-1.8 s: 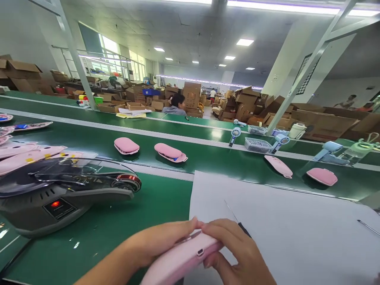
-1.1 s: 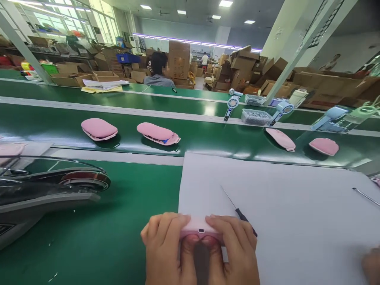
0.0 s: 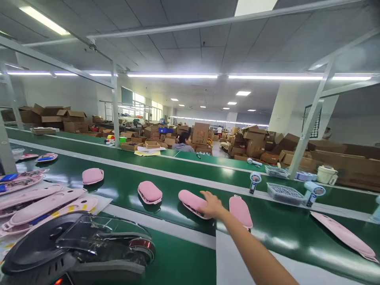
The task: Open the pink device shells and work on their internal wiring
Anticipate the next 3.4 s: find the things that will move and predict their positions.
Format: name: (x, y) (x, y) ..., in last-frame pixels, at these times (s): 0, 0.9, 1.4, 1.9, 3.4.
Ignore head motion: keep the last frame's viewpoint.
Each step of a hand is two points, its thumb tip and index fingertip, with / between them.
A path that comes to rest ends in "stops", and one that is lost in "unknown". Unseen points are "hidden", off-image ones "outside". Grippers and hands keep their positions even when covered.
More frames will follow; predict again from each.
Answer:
pink oval device shell: (194, 203) outside outside outside outside
right hand: (203, 204)/(205, 197) outside outside outside outside

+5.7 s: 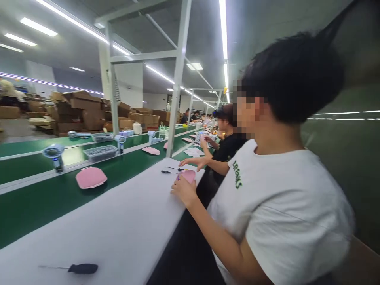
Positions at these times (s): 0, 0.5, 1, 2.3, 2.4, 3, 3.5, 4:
right hand: (176, 175)/(166, 184) (208, 156)/(197, 178) unknown

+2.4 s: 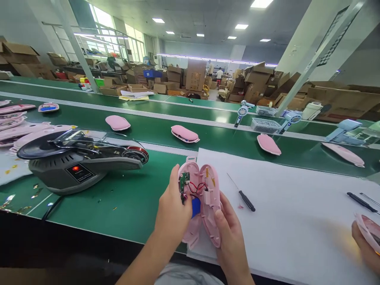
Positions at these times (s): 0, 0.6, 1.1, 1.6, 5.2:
pink oval device shell: (199, 203) (202, 202) (207, 210) (201, 207) (204, 217)
left hand: (184, 192)/(177, 167) (196, 199)/(189, 172) (190, 193)/(186, 176) (197, 197)/(192, 179) (212, 196)/(222, 213)
right hand: (215, 210)/(215, 191) (217, 212)/(218, 194) (225, 224)/(226, 206) (220, 220)/(221, 200) (210, 217)/(208, 202)

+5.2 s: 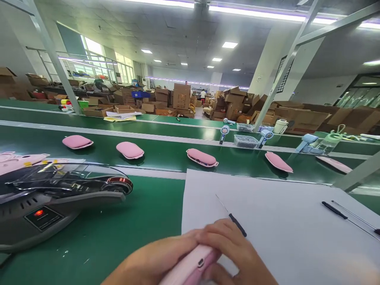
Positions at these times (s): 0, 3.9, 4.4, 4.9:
pink oval device shell: (191, 265) (202, 151) stops
pink oval device shell: (202, 158) (164, 189) (176, 188) (178, 187)
left hand: (200, 231)/(213, 250) (159, 193)/(167, 175) (164, 180)/(177, 180) (165, 190)/(176, 177)

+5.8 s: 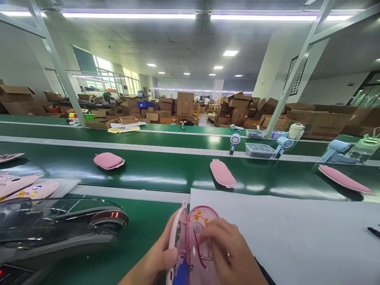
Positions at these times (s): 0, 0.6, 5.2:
pink oval device shell: (191, 245) (192, 246) (186, 262)
left hand: (175, 251)/(188, 208) (177, 247)/(187, 208) (177, 249)/(197, 223)
right hand: (216, 243)/(204, 245) (209, 260)/(195, 266) (199, 247)/(191, 254)

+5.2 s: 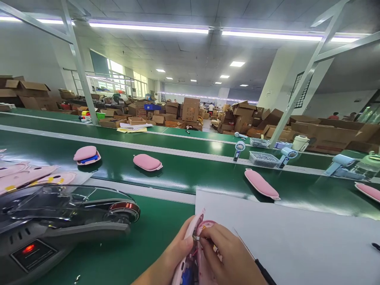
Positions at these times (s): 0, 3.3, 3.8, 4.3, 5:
pink oval device shell: (195, 252) (199, 245) (193, 256) (201, 255) (200, 261)
left hand: (190, 236)/(205, 218) (192, 231)/(194, 222) (192, 230)/(192, 241) (195, 250)/(193, 207) (195, 247)/(190, 206)

